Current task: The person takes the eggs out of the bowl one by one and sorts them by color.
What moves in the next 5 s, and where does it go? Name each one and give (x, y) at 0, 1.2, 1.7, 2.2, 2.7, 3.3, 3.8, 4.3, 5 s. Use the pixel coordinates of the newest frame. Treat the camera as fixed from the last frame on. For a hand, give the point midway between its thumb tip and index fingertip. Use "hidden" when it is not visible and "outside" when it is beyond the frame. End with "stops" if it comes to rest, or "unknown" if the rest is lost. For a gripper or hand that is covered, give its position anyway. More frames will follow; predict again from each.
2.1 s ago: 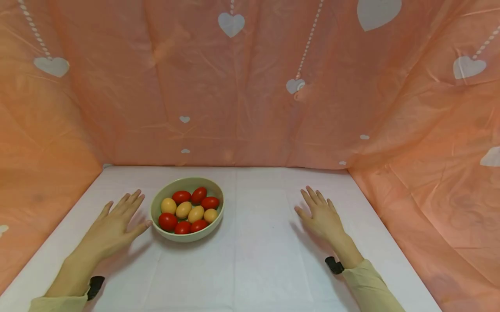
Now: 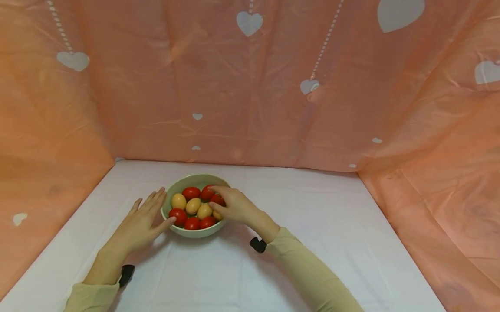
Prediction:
yellow egg: (205, 211) (201, 212) (202, 210) (202, 208) (202, 204) (224, 192) (245, 186) (249, 192) (250, 195)
right hand: (206, 197) (195, 211) (196, 210) (195, 207) (196, 203) (218, 193) (240, 186) (244, 191) (245, 195)

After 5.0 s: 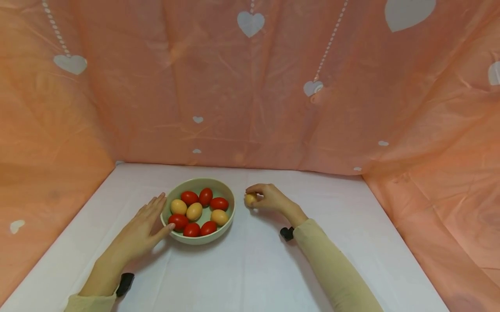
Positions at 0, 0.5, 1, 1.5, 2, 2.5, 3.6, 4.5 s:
yellow egg: (220, 218) (220, 218) (220, 218) (220, 218) (217, 215) (216, 216) (213, 215) (212, 201)
right hand: (246, 200) (246, 196) (234, 188) (214, 206) (210, 214) (210, 219) (209, 217) (209, 202)

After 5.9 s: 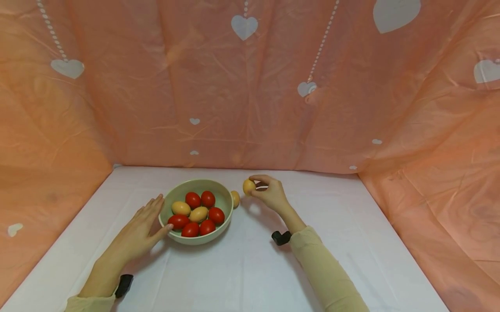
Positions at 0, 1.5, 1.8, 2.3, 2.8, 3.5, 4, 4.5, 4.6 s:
yellow egg: (249, 187) (247, 200) stops
right hand: (247, 185) (244, 196) (245, 192) (235, 182) (216, 189) (196, 210) (195, 214) (191, 216) (191, 217)

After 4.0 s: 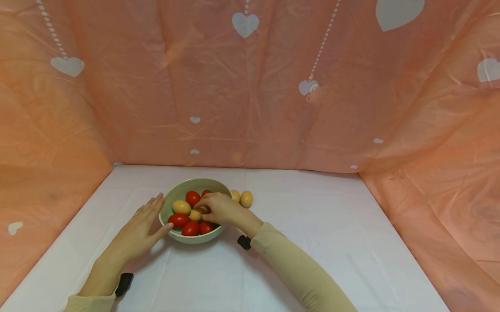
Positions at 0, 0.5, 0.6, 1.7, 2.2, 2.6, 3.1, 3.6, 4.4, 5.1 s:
yellow egg: (197, 214) (197, 214) (198, 215) (199, 209) (202, 204) (213, 199) (232, 191) (251, 184) (261, 195) (259, 201)
right hand: (195, 213) (192, 215) (191, 216) (193, 210) (197, 208) (208, 204) (227, 195) (246, 187) (258, 194) (256, 200)

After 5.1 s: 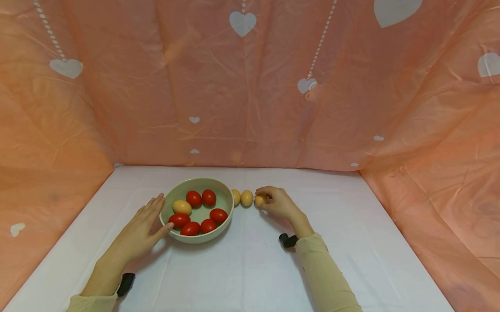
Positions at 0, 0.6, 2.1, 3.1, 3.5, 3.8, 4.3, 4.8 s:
right hand: (256, 200) (256, 199) (235, 190) (196, 201) (188, 204) (182, 206) (178, 208) (181, 214)

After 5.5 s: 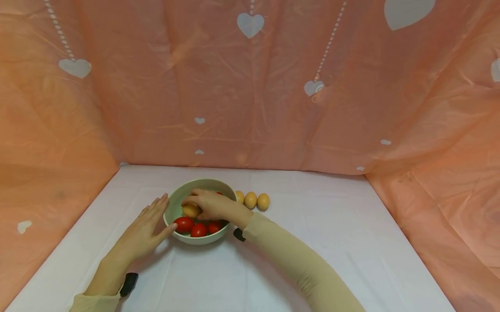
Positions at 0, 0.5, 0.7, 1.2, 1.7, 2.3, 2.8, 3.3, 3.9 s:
yellow egg: (191, 210) (194, 206) (198, 203) (210, 197) (233, 192) (264, 188) (278, 190) (278, 199) (276, 201)
right hand: (187, 213) (189, 209) (192, 206) (206, 199) (228, 195) (259, 190) (274, 190) (274, 199) (272, 202)

